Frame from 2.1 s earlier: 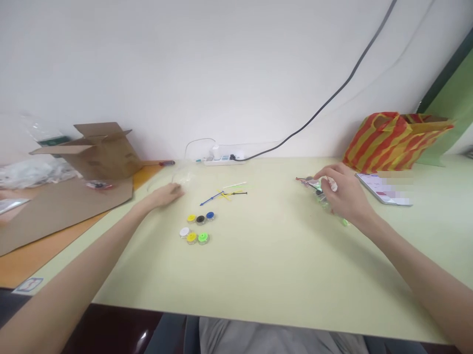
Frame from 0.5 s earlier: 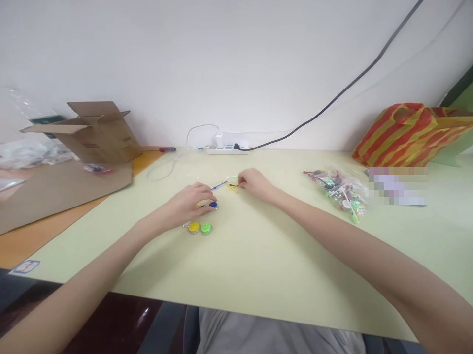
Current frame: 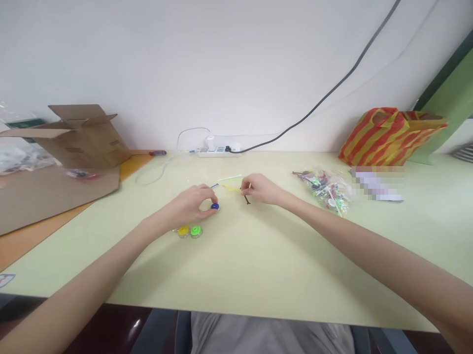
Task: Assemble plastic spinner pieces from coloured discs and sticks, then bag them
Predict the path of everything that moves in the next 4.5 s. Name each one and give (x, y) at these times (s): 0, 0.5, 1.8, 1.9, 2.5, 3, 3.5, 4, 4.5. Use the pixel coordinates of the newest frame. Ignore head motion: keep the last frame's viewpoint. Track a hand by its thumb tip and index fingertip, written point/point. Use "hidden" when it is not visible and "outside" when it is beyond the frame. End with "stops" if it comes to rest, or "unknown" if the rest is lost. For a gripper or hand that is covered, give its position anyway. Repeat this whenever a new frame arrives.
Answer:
black arrow stick: (245, 197) (246, 191) (278, 205) (279, 211) (276, 223) stops
left hand: (218, 211)/(216, 207) (221, 207)/(221, 205) (275, 230)/(274, 225) (276, 231)/(273, 224) (275, 229)/(273, 226) (276, 229)/(274, 225) (274, 228)/(274, 226) (275, 228)/(275, 225) (242, 198)/(242, 196)
right hand: (243, 194)/(244, 196) (241, 190)/(246, 191) (275, 207)/(277, 207) (274, 213)/(277, 212) (272, 222)/(277, 223) (271, 221)/(277, 220) (272, 222)/(280, 221) (272, 210)/(278, 216) (286, 202)/(278, 201)

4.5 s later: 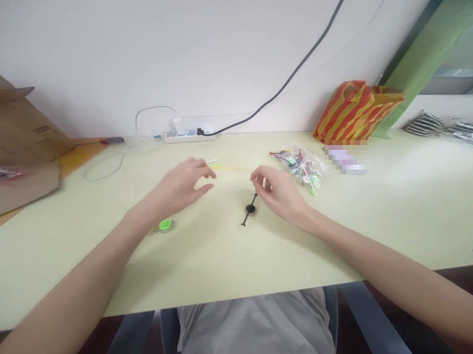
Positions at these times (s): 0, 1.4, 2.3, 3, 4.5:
blue arrow stick: hidden (176, 181) (232, 178) (236, 201) (237, 201)
left hand: (214, 185)/(215, 183) (238, 207)/(239, 206) stops
right hand: (261, 185)/(253, 185) (196, 173)/(191, 176) (246, 172)/(238, 178) (241, 199)/(239, 201) (240, 200)/(236, 196)

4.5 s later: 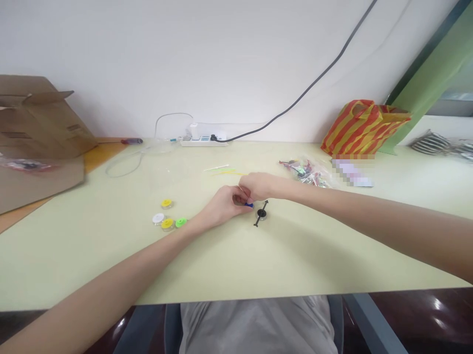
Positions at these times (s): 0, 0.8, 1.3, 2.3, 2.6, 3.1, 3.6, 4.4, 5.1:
yellow disc: (167, 204) (167, 204) (189, 192) (236, 196) (236, 197) (237, 197) stops
yellow arrow stick: (236, 174) (236, 174) (236, 174) (240, 175) (235, 184) (233, 185) (234, 198) (233, 201) (233, 203)
left hand: (253, 211)/(252, 207) (184, 182)/(175, 178) (194, 200)/(193, 197) (240, 200)/(239, 199) (243, 201)/(242, 201) (244, 202)/(241, 199) (242, 204)/(241, 202) (236, 203)/(237, 206) (205, 179)/(210, 181)
right hand: (251, 204)/(247, 200) (284, 180)/(280, 180) (281, 178)/(276, 178) (247, 177)/(247, 177) (237, 187)/(238, 185) (241, 184)/(239, 187) (237, 195)/(239, 197) (235, 198)/(239, 199) (237, 201)/(238, 199)

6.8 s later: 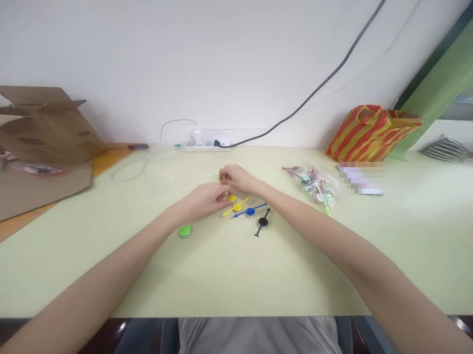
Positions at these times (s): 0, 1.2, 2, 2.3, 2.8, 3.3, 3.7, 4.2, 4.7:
yellow arrow stick: hidden (239, 181) (233, 196) (235, 198) stops
left hand: (233, 202)/(230, 201) (237, 205)/(236, 202) (238, 205)/(232, 203) (238, 205)/(235, 202) (236, 206)/(232, 206) (233, 207)/(234, 208) (234, 201)/(234, 205) (243, 206)/(243, 199) (209, 186)/(207, 190)
right hand: (224, 182)/(222, 182) (243, 185)/(242, 182) (237, 195)/(235, 194) (239, 198)/(237, 197) (238, 198)/(238, 198) (238, 200)/(239, 200) (238, 200)/(239, 199) (242, 194)/(242, 193) (244, 185)/(240, 185)

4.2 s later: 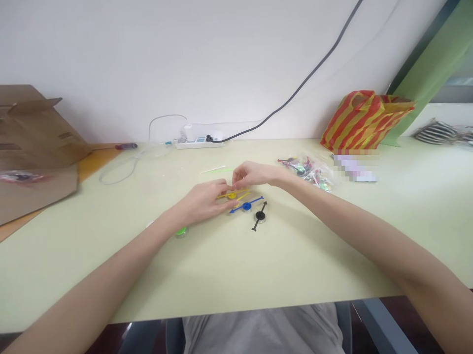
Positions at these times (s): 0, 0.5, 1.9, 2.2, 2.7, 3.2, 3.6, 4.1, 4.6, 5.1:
green disc: (181, 231) (181, 231) (211, 188) (209, 188) (209, 190) (213, 192) stops
green arrow stick: (217, 171) (217, 171) (217, 171) (229, 168) (209, 180) (205, 191) (206, 195) stops
left hand: (239, 202)/(238, 194) (201, 183)/(200, 188) (213, 191)/(213, 192) (215, 190)/(213, 192) (213, 195)/(211, 191) (217, 197)/(212, 195) (219, 199)/(211, 195) (216, 198)/(209, 195) (212, 195)/(208, 196) (209, 193)/(208, 196)
right hand: (237, 190)/(236, 189) (238, 180)/(234, 181) (237, 168)/(236, 168) (239, 166)/(234, 168) (219, 179)/(219, 178) (215, 187)/(215, 188) (216, 190)/(215, 192) (213, 189)/(215, 193) stops

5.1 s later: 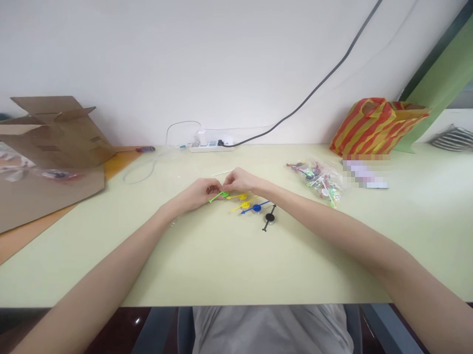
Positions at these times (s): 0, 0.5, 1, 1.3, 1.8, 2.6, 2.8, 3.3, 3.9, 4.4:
green disc: (224, 195) (224, 194) (225, 194) (224, 196) (223, 194) (230, 188) (233, 192) (233, 192) (234, 191) hidden
green arrow stick: (221, 195) (222, 194) (222, 195) (222, 196) (220, 195) (228, 189) (231, 192) (232, 192) (234, 191) hidden
white disc: (173, 223) (173, 223) (173, 223) (173, 223) (173, 223) (173, 223) (173, 223) (169, 218) (196, 195) (248, 189)
white arrow stick: (223, 172) (223, 172) (223, 172) (223, 172) (223, 172) (223, 172) (223, 172) (223, 172) (221, 173) (265, 175)
left hand: (221, 194)/(219, 196) (223, 194)/(222, 195) (223, 194)/(221, 197) (221, 194)/(222, 196) (218, 191)/(218, 197) (214, 190)/(221, 193) (211, 187)/(218, 191) (174, 222)/(178, 218) (200, 200)/(196, 200) (258, 195)/(250, 193)
right hand: (222, 191)/(224, 193) (224, 190)/(226, 191) (224, 191)/(228, 192) (224, 192)/(228, 193) (228, 197)/(224, 195) (237, 186)/(233, 189) (238, 190)/(234, 192) (237, 193)/(233, 192) (227, 174)/(225, 175) (260, 179)/(260, 179)

